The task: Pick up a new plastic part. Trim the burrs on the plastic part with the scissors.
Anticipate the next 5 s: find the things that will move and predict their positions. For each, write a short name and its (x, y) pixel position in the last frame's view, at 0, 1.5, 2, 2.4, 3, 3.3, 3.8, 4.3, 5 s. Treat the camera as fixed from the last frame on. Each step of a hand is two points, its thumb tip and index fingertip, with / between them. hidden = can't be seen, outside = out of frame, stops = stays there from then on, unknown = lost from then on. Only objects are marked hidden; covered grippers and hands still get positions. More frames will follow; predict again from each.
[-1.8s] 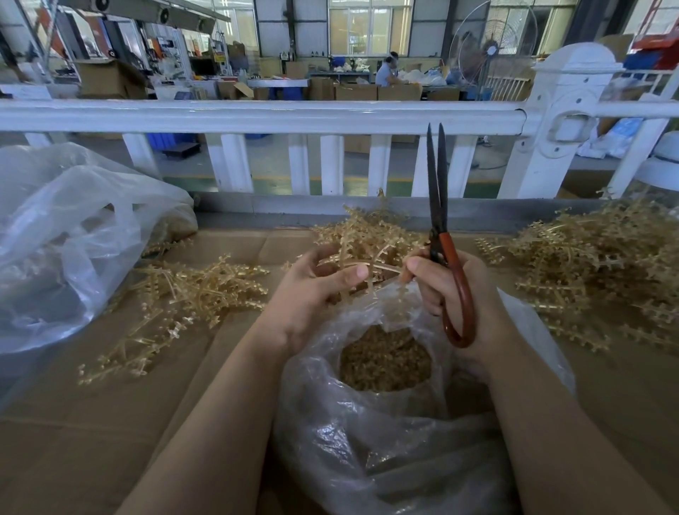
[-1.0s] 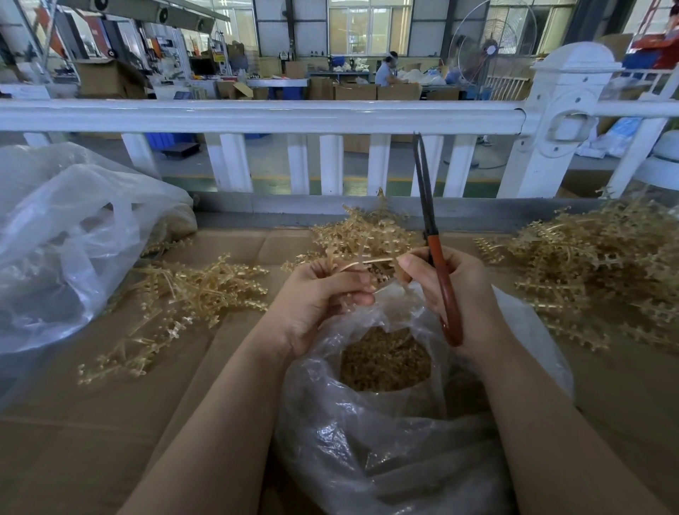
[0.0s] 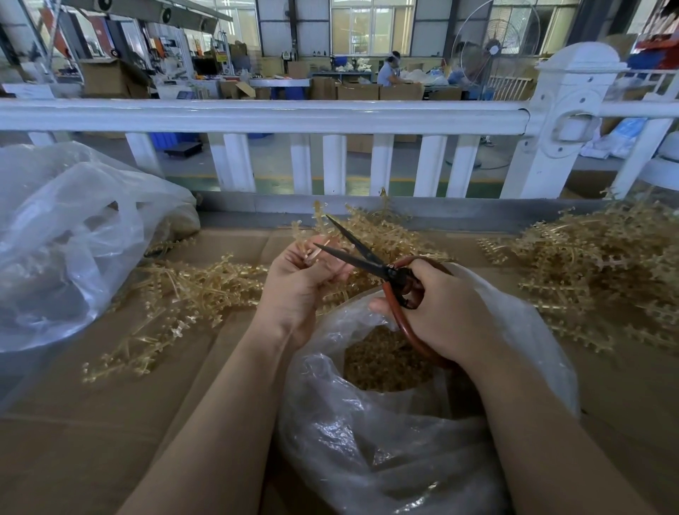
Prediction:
red-handled scissors: (394, 276) (394, 273) (405, 266) (396, 273) stops
gold plastic sprig: (324, 245) (321, 245) (328, 238) (323, 244) (324, 249) (323, 250) (324, 251) (324, 250) (322, 259)
left hand: (344, 261)/(338, 252) (344, 255)/(344, 248) (345, 255)/(345, 249) (350, 257)/(345, 255) (353, 264)/(355, 260) (354, 262)/(352, 264) (354, 261)/(354, 260) (351, 260)/(351, 260) (333, 243)/(339, 241)
right hand: (368, 301)/(389, 281) (372, 292)/(401, 288) (382, 285)/(408, 286) (375, 290)/(400, 282) (369, 294)/(398, 283) (370, 289)/(404, 289) (373, 288)/(401, 287) (371, 290)/(410, 290) (377, 284)/(405, 289)

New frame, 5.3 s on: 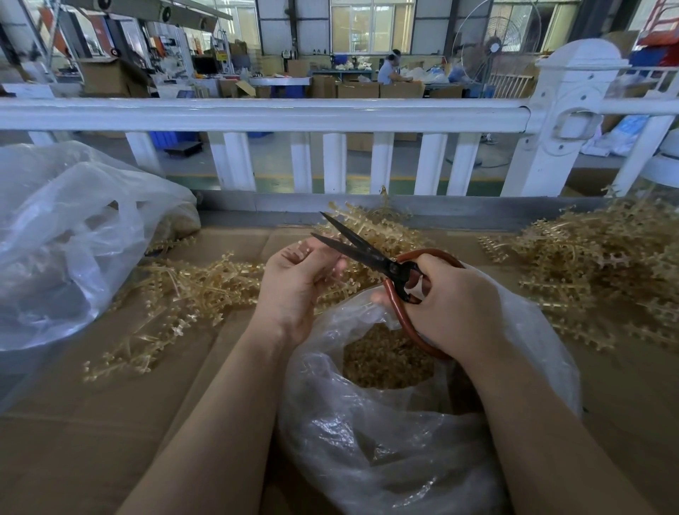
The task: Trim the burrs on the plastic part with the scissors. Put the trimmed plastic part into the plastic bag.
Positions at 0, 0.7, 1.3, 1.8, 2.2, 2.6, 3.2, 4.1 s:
red-handled scissors: (395, 271) (394, 269) (393, 268) (393, 268) (394, 270) (399, 270) (417, 249) (408, 255)
gold plastic sprig: (324, 255) (331, 253) (344, 253) (348, 259) (343, 253) (328, 244) (354, 253) (355, 257)
left hand: (342, 249)/(343, 249) (348, 250)/(347, 248) (352, 255)/(351, 256) (353, 255)/(355, 255) (355, 254)/(352, 254) (329, 244)/(333, 243) (354, 256)/(346, 243) (346, 246)/(353, 254)
right hand: (373, 288)/(403, 280) (372, 284)/(403, 283) (370, 284)/(407, 285) (371, 287)/(403, 286) (372, 282)/(403, 285) (377, 287)/(399, 278) (389, 262)/(401, 287) (380, 269)/(393, 284)

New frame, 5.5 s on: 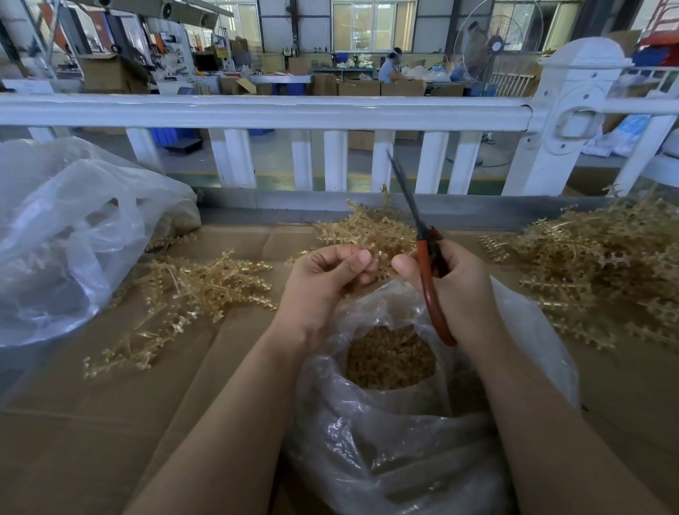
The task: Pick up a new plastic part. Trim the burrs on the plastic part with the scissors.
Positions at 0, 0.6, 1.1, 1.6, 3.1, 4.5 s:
red-handled scissors: (424, 241) (394, 267) (395, 267) (397, 263) (395, 266) (401, 253)
gold plastic sprig: (369, 258) (341, 239) (342, 238) (344, 235) (342, 236) (377, 265)
left hand: (370, 258)/(374, 265) (350, 248)/(356, 246) (351, 246)/(358, 247) (353, 251)/(359, 252) (348, 251)/(355, 252) (373, 259)/(367, 268)
right hand: (393, 256)/(408, 262) (369, 294)/(392, 266) (371, 288)/(396, 276) (371, 285)/(403, 270) (378, 276)/(405, 278) (384, 276)/(387, 272)

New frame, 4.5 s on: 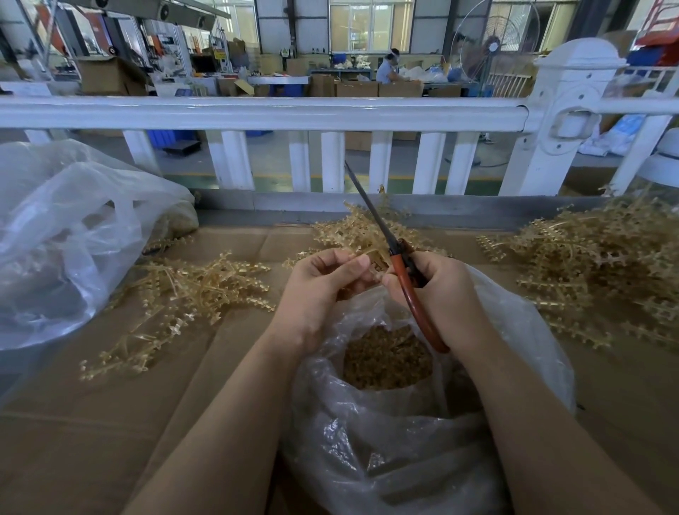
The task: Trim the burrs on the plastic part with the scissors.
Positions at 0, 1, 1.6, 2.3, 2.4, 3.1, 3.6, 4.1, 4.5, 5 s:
red-handled scissors: (398, 255) (392, 269) stops
gold plastic sprig: (373, 268) (349, 259) (348, 253) (354, 255) (355, 256) (354, 247) (345, 242) (354, 248) (353, 248) (360, 258)
left hand: (370, 262)/(363, 270) (348, 255)/(354, 264) (350, 253)/(353, 258) (350, 254)/(351, 266) (351, 255)/(351, 267) (353, 256)/(349, 259) (343, 253)/(347, 245) (351, 255)/(356, 255) (352, 258)/(357, 257) (359, 263)/(361, 261)
right hand: (381, 278)/(383, 274) (366, 297)/(396, 285) (371, 284)/(397, 281) (370, 286)/(399, 273) (371, 286)/(401, 277) (373, 284)/(405, 283) (373, 284)/(396, 281) (374, 283)/(402, 282) (372, 284)/(403, 281) (374, 283)/(397, 273)

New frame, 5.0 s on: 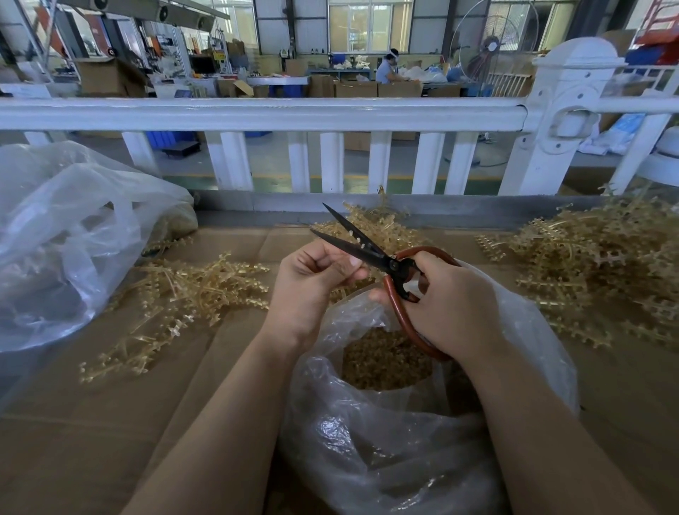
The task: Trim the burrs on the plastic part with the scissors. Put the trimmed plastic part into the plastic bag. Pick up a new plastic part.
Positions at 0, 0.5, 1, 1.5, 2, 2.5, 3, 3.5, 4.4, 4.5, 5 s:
red-handled scissors: (394, 267) (393, 268) (395, 266) (393, 267) (393, 267) (412, 255) (429, 242) (425, 244) (421, 248) stops
gold plastic sprig: (360, 258) (359, 265) (359, 257) (356, 258) (355, 257) (343, 258) (340, 246) (323, 248) hidden hidden hidden
left hand: (358, 263)/(361, 261) (361, 263)/(363, 260) (350, 252)/(360, 250) (348, 255)/(362, 250) (353, 259)/(370, 252) (323, 246)/(326, 244) (303, 247)/(304, 242) (287, 243)/(309, 228) (259, 243)/(253, 223) (312, 249)/(314, 229) (365, 281)/(376, 274)
right hand: (373, 282)/(397, 273) (370, 282)/(397, 274) (372, 283)/(401, 277) (370, 285)/(400, 276) (369, 285)/(397, 277) (386, 269)/(406, 280) (400, 253)/(412, 280) (397, 255)/(412, 284) stops

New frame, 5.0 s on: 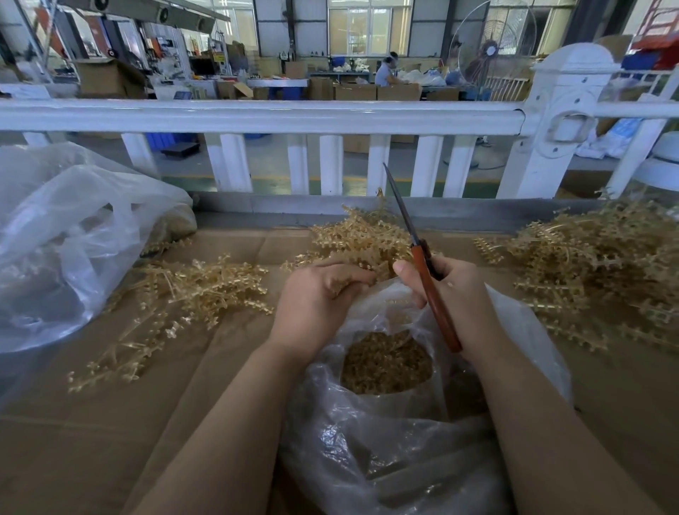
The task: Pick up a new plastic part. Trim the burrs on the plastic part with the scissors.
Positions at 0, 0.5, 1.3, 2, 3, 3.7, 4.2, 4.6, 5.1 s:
red-handled scissors: (418, 250) (443, 237) (441, 233) (419, 243) (421, 241) (406, 259) (389, 271) stops
gold plastic sprig: (369, 268) (393, 270) (380, 280) (377, 259) (370, 254) (321, 242) (317, 246) (318, 246) (325, 246)
left hand: (364, 283)/(375, 276) (374, 273)/(382, 292) (372, 255)/(370, 263) (383, 279)/(370, 280) (391, 288)/(376, 277) (353, 253)/(346, 248) (351, 256)/(351, 254) (352, 256)/(351, 253) (356, 260)/(353, 257)
right hand: (395, 261)/(406, 288) (429, 233)/(405, 269) (405, 257)/(403, 257) (384, 274)/(387, 275) (385, 273)/(390, 270) (377, 279)/(396, 271) (365, 297)/(394, 285) (367, 294)/(395, 284) (368, 290)/(398, 283)

